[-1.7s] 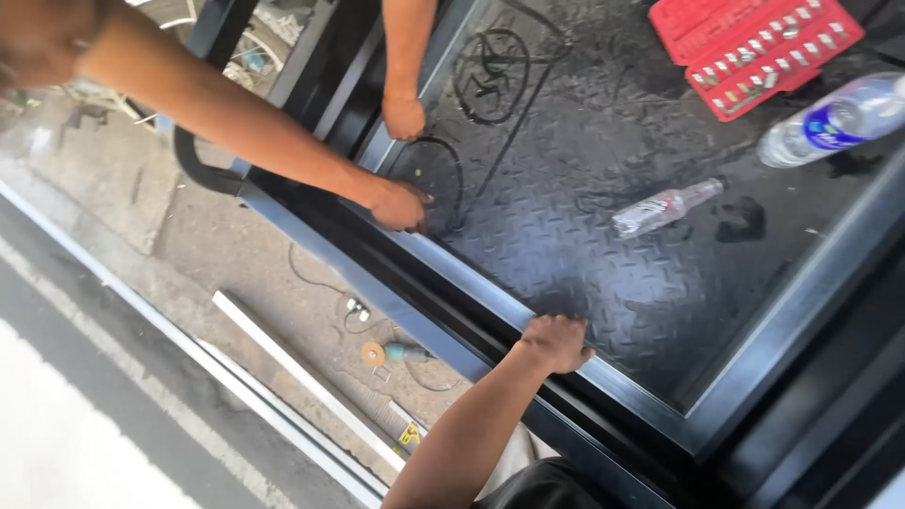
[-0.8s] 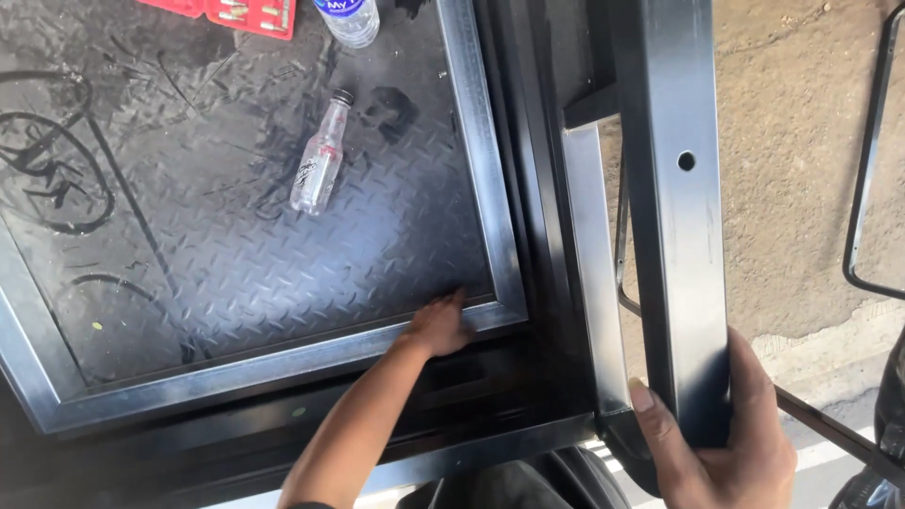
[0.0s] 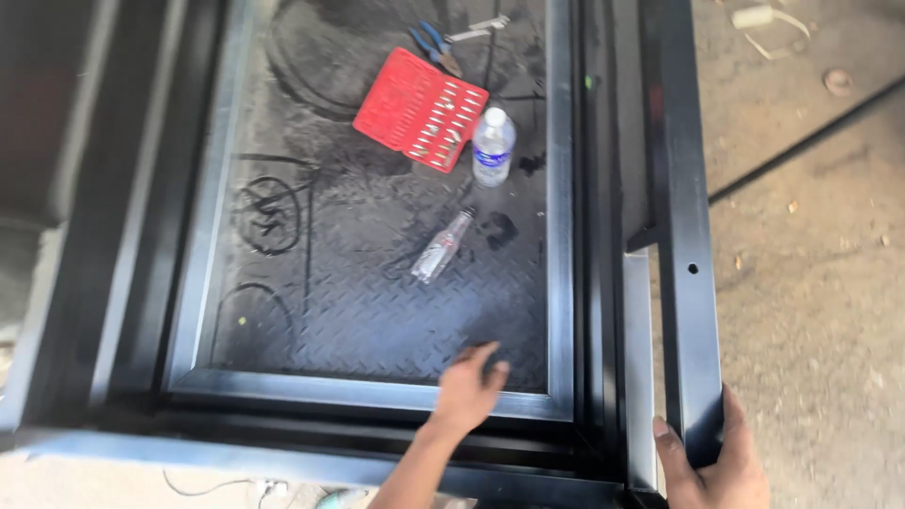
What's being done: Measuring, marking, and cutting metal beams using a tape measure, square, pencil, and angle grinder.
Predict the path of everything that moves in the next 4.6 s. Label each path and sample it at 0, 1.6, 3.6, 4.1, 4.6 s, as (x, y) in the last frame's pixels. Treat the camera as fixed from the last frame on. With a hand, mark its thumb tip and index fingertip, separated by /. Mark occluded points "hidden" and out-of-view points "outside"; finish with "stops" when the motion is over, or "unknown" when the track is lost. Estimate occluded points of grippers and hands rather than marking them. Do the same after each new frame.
left hand: (499, 370)/(492, 348) outside outside outside outside
right hand: (658, 428)/(728, 386) outside unknown

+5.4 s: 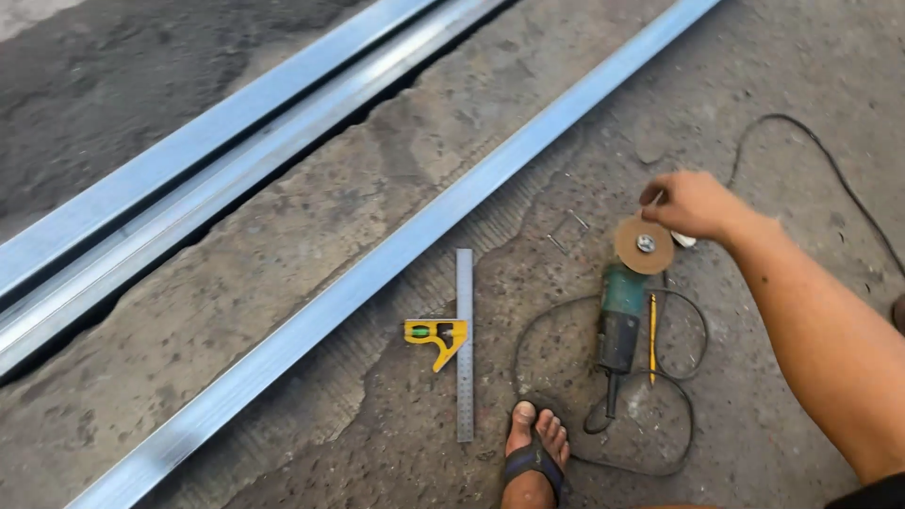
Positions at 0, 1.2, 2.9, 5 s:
steel square tube with mitred end: (403, 247) (403, 247) (507, 181) outside
yellow and black tape measure: hidden hidden outside (389, 288)
small metal offcut: (656, 199) outside outside hidden
left hand: (479, 434)/(489, 429) (441, 465)/(446, 426) (334, 466)/(348, 394) outside
right hand: (644, 218)/(647, 212) (728, 457)/(737, 459) outside (355, 305)/(385, 301)

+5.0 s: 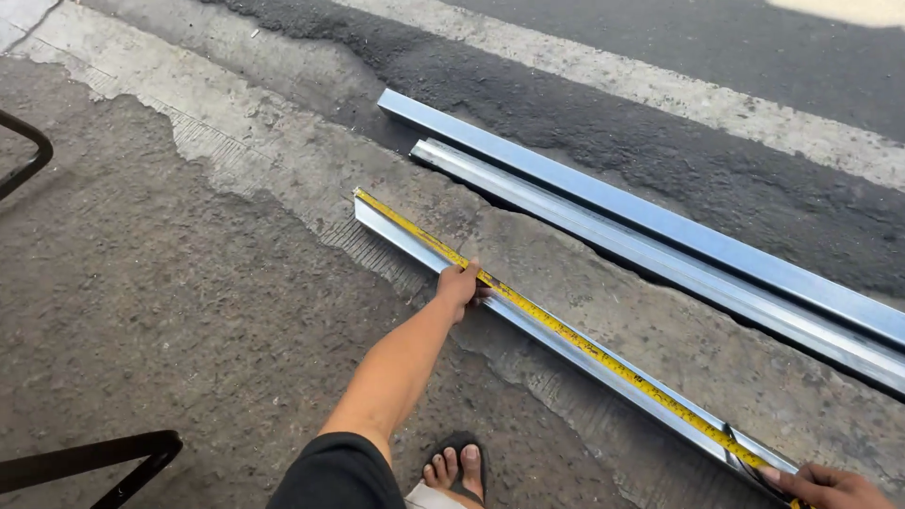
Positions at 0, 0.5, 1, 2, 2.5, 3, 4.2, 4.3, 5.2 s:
yellow and black tape measure: (806, 500) hidden hidden outside outside outside outside outside outside
left hand: (474, 261)/(478, 273) (474, 255)/(472, 274) (528, 345)/(510, 345) (651, 422)/(669, 390) (534, 356)/(554, 336) (552, 372)/(569, 330) (773, 495)/(796, 488) stops

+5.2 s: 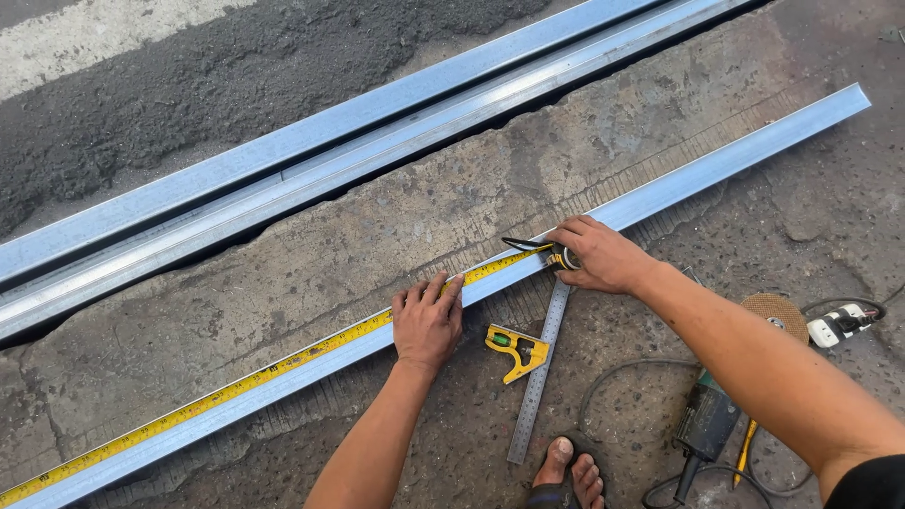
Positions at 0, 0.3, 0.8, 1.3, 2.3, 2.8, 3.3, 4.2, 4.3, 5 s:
yellow pencil: (745, 448) (745, 448) (745, 448) (745, 448) (773, 457) (819, 425) (808, 195) (487, 218) (488, 219) (488, 226)
right hand: (559, 275)/(550, 239) (556, 270)/(550, 243) (593, 240)/(603, 180) (632, 325)/(635, 323) (739, 431)/(761, 440) (802, 428)/(815, 432) (814, 205)/(819, 198) (460, 263)/(464, 258) stops

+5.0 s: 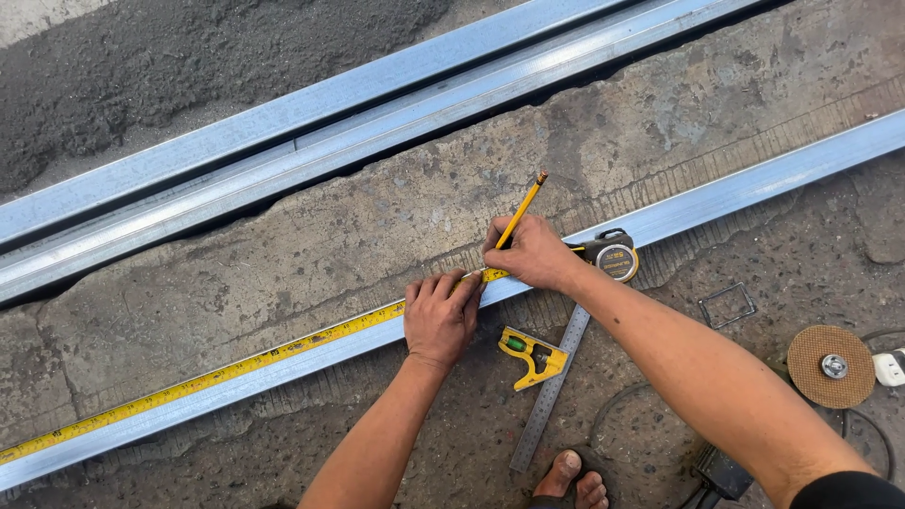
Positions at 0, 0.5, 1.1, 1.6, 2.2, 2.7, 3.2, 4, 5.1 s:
yellow and black tape measure: (614, 259) (614, 259) (614, 259) (614, 259) (614, 259) (614, 259) (606, 266) (602, 259) (580, 271)
yellow pencil: (515, 222) (515, 222) (517, 221) (516, 221) (518, 224) (592, 183) (585, 256) (585, 251) (559, 250)
left hand: (481, 286)/(477, 278) (481, 287)/(477, 277) (481, 286)/(477, 278) (480, 287)/(478, 277) (480, 286)/(478, 277) (480, 287)/(478, 277) (482, 285)/(478, 277) (483, 286)/(478, 277) (374, 360)/(372, 357)
right hand: (478, 259)/(487, 253) (479, 260)/(487, 256) (480, 259)/(486, 254) (480, 259)/(486, 254) (478, 258)/(486, 253) (542, 219)/(533, 219) (590, 288)/(597, 230) (592, 280)/(597, 228) (558, 295)/(571, 239)

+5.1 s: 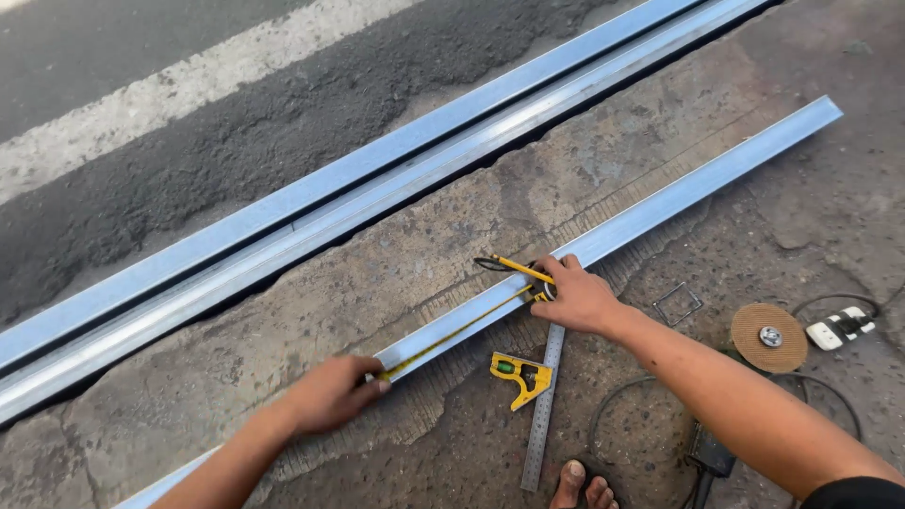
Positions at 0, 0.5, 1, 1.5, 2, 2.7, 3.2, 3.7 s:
steel square tube with mitred end: (431, 339) (431, 339) (561, 281) (447, 353) (408, 373) (365, 397) (276, 432) (320, 429)
yellow and black tape measure: (546, 286) (618, 376) (625, 457) (599, 456) stops
yellow pencil: (525, 270) (585, 346) (589, 433) (565, 441) (536, 401) (530, 370) (507, 350) (475, 322)
yellow combination square: (536, 385) (536, 385) (536, 385) (536, 385) (536, 385) (546, 384) (544, 347) (450, 337)
right hand: (533, 308)/(536, 264) (596, 399)/(600, 347) (602, 467)/(605, 428) (586, 480)/(575, 426) (545, 418)/(542, 376) (575, 400)/(547, 364) (566, 341)/(552, 321) (471, 347)/(486, 367)

